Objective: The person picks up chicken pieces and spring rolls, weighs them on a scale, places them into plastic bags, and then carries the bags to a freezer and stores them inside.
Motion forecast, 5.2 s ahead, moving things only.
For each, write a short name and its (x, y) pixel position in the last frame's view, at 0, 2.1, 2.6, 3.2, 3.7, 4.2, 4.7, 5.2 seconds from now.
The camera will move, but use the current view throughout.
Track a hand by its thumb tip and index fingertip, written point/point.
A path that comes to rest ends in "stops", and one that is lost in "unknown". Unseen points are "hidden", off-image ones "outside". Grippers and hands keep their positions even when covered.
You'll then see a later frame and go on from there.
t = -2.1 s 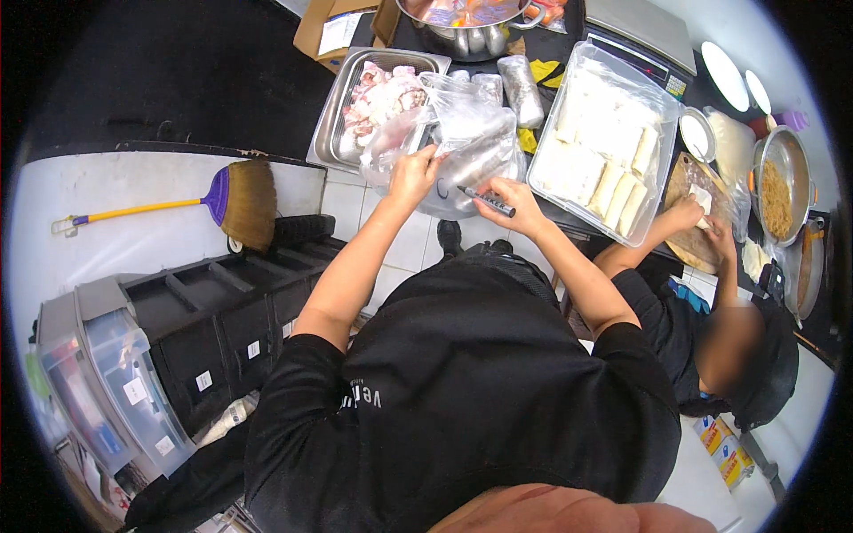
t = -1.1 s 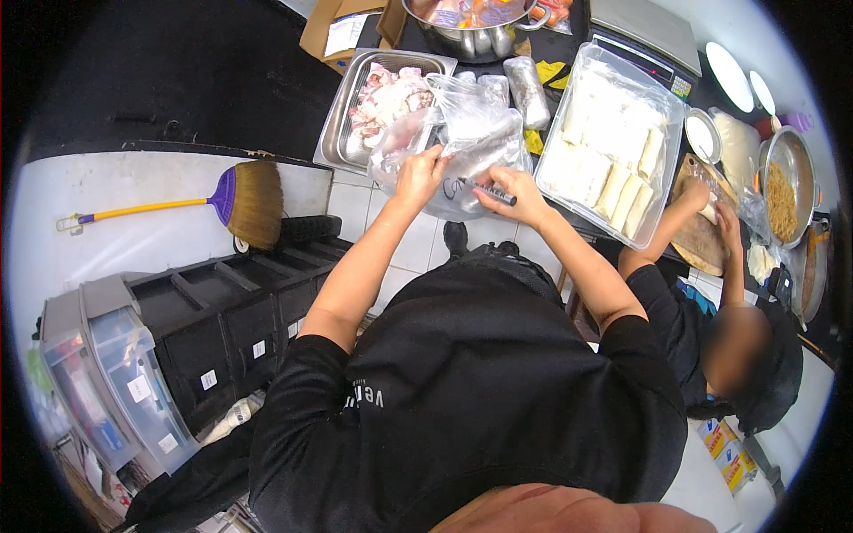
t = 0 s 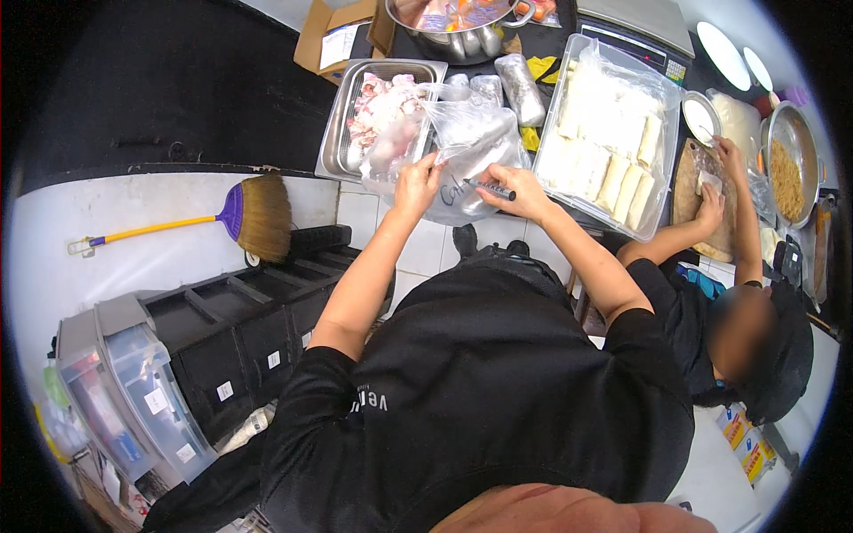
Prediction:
translucent plastic bag of wrapped food: (461, 160) (450, 165) (455, 173) (460, 144) (459, 167) (451, 206) (452, 181) (434, 172)
black and grey marker pen: (492, 189) (444, 53) (514, 78) (469, 151) (360, 179) (308, 144) (481, 114) (483, 203)
left hand: (441, 164)/(441, 160) (367, 106)/(373, 109) (356, 24)/(372, 42) outside/(436, 4) (433, 55)/(422, 68) (454, 160)/(453, 147) (463, 181)/(453, 177) (405, 150)/(399, 155)
right hand: (482, 194)/(488, 183) (426, 81)/(446, 82) (466, 107)/(474, 123) (417, 174)/(426, 203) (348, 189)/(356, 176) (331, 156)/(311, 149) (457, 117)/(461, 132) (470, 212)/(466, 195)

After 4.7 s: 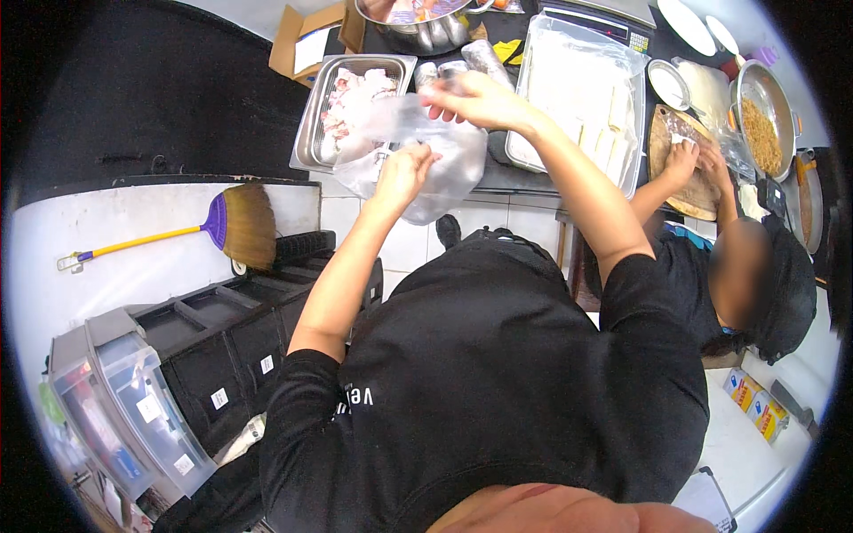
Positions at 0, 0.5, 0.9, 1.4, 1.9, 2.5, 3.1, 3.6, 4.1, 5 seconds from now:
translucent plastic bag of wrapped food: (426, 157) (408, 153) (402, 153) (402, 161) (390, 158) stops
black and grey marker pen: (446, 88) (458, 176) (422, 162) (391, 147) (445, 156) (429, 188) (430, 175) (436, 173) (435, 171) (443, 160)
left hand: (437, 159)/(427, 157) (379, 134)/(374, 140) (369, 132)/(364, 134) (364, 133)/(362, 136) (358, 134)/(350, 140) stops
right hand: (424, 91)/(430, 108) (447, 186)/(442, 171) (414, 155)/(411, 166) (383, 146)/(384, 158) (430, 171)/(428, 165) (422, 193)/(420, 185) (421, 178)/(419, 171) (426, 177)/(430, 168) (423, 177)/(424, 166) (435, 166)/(437, 155)

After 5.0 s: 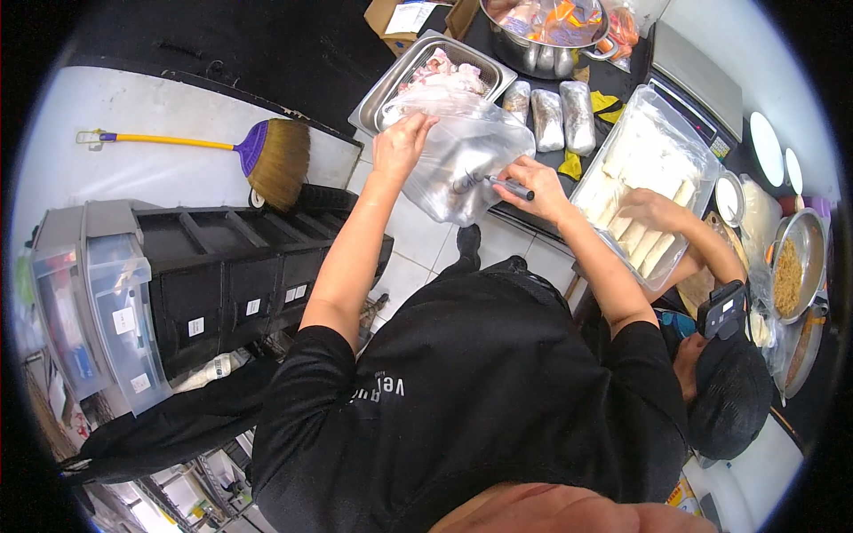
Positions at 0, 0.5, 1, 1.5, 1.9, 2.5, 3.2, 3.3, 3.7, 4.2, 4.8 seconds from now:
translucent plastic bag of wrapped food: (462, 157) (462, 158) (467, 168) (489, 186) (497, 189) (475, 166) (481, 166) (489, 179) (496, 191) (459, 199) (459, 199)
black and grey marker pen: (510, 187) (511, 187) (542, 163) (540, 151) (571, 136) (593, 150) (561, 156) (553, 163) (538, 182) (412, 210) (212, 329)
left hand: (435, 123)/(423, 125) (433, 122)/(423, 124) (446, 135)/(437, 136) (465, 159)/(461, 157) (494, 207)/(488, 199) (473, 170)/(473, 163) (512, 193)/(504, 177) (515, 199)/(504, 173) (456, 203)/(455, 176) (401, 236)/(389, 204) (189, 322)/(203, 319)
right hand: (500, 189)/(506, 179) (500, 188)/(506, 180) (524, 165)/(530, 156) (542, 130)/(534, 145) (567, 124)/(558, 121) (590, 145)/(587, 129) (553, 153)/(556, 145) (543, 161)/(549, 150) (534, 160)/(544, 177) (393, 206)/(408, 212) (209, 322)/(214, 319)

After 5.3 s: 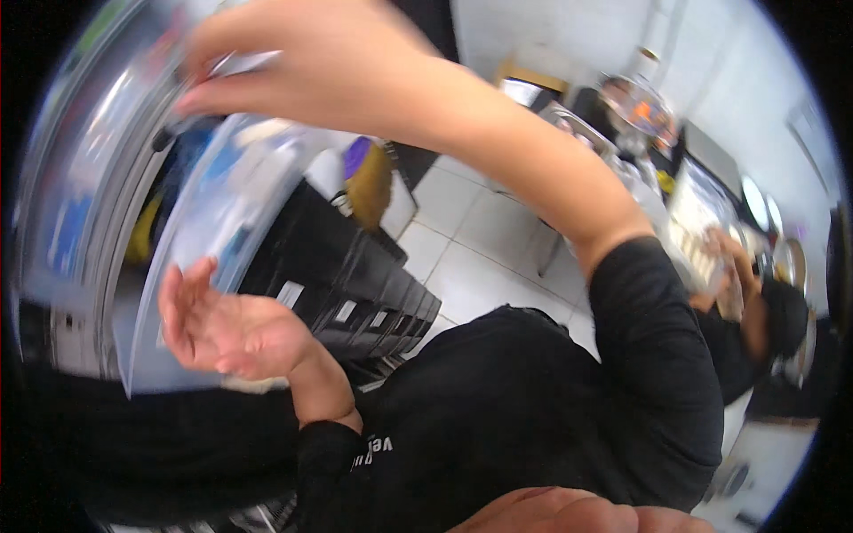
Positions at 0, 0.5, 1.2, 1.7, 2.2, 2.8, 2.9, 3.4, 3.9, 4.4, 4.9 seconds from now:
translucent plastic bag of wrapped food: (642, 193) (642, 193) (631, 220) (643, 216) (645, 202) (632, 218) (626, 221) (634, 222) (627, 215) (627, 220) (623, 222)
clear plastic drawer with white labels: (213, 240) (215, 201) (582, 47) stops
left hand: (213, 372)/(166, 298) (202, 196)/(210, 186) (618, 212)/(612, 184) (650, 198)/(664, 167) (655, 163)/(647, 172) (612, 177)/(618, 178) (611, 180)/(613, 183) (629, 200)/(624, 196) (611, 174)/(612, 179) (610, 220)/(606, 208) (613, 212)/(599, 202)
right hand: (194, 108)/(211, 92) (513, 163)/(506, 142) (650, 227)/(653, 210) (659, 188)/(659, 186) (633, 204)/(635, 198) (630, 159)/(620, 156) (624, 164)/(617, 165) (638, 171)/(637, 182) (647, 215)/(647, 229) (658, 202)/(650, 209) (639, 211)/(642, 214)

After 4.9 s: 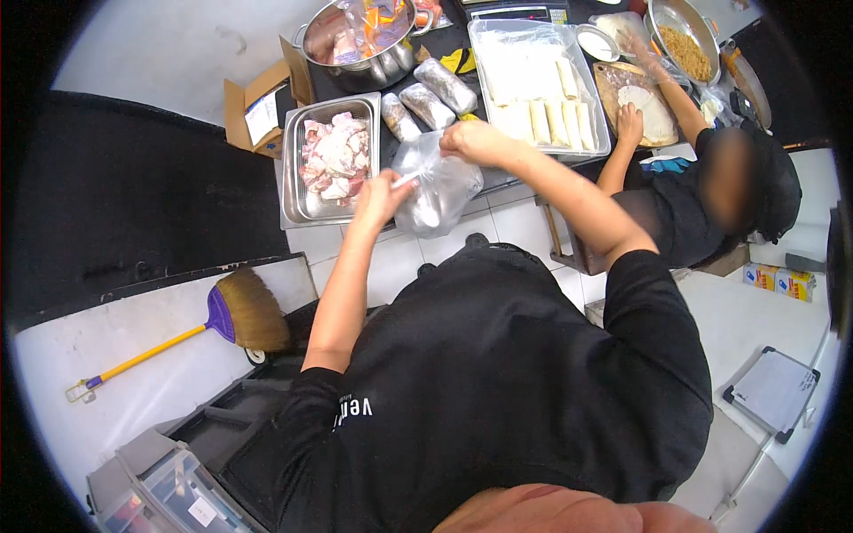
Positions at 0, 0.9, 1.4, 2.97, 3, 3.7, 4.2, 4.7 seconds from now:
left hand: (417, 186)/(398, 182) (447, 196)/(426, 184) (407, 188)/(403, 186) (428, 171)/(428, 177) (430, 169)/(432, 172) (420, 189)/(416, 188) (426, 203)/(427, 192) (262, 199)/(265, 196)
right hand: (443, 156)/(450, 150) (450, 155)/(450, 155) (468, 165)/(469, 161) (438, 169)/(432, 165) (443, 172)/(435, 167) (449, 171)/(443, 165) (439, 199)/(431, 181) (456, 187)/(451, 176)

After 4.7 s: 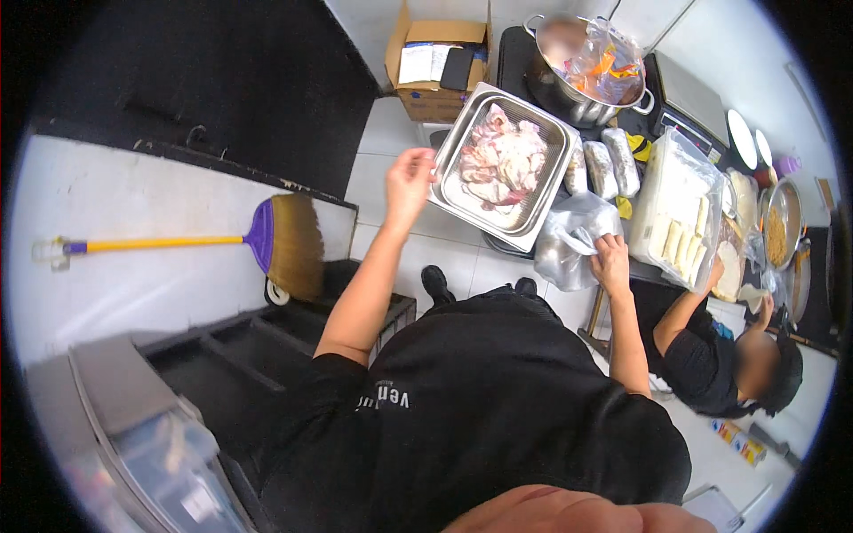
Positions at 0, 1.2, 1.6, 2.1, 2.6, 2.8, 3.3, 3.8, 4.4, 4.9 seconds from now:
translucent plastic bag of wrapped food: (577, 240) (611, 216) (382, 85) (263, 29) (218, 56) (199, 75) (169, 110) (139, 156) (112, 192) (102, 201)
black door: (213, 93) (213, 93) (200, 87) (205, 95) (213, 3) (213, 3) (213, 3) (213, 3) hidden hidden
left hand: (430, 156)/(432, 153) (182, 65)/(157, 76) (143, 102)/(136, 117) (134, 113)/(122, 135) (217, 79)/(231, 74) (206, 86)/(214, 86) (177, 117)/(183, 120) (146, 186)/(152, 167) (115, 201)/(120, 192) (106, 205)/(109, 198)
right hand: (594, 258)/(597, 247) (696, 205)/(693, 199) (430, 8)/(432, 31) (259, 2)/(275, 9) (197, 35)/(195, 38) (176, 67)/(178, 68) (147, 109)/(148, 112) (114, 155)/(121, 154) (97, 185)/(101, 184) (93, 193)/(92, 189)

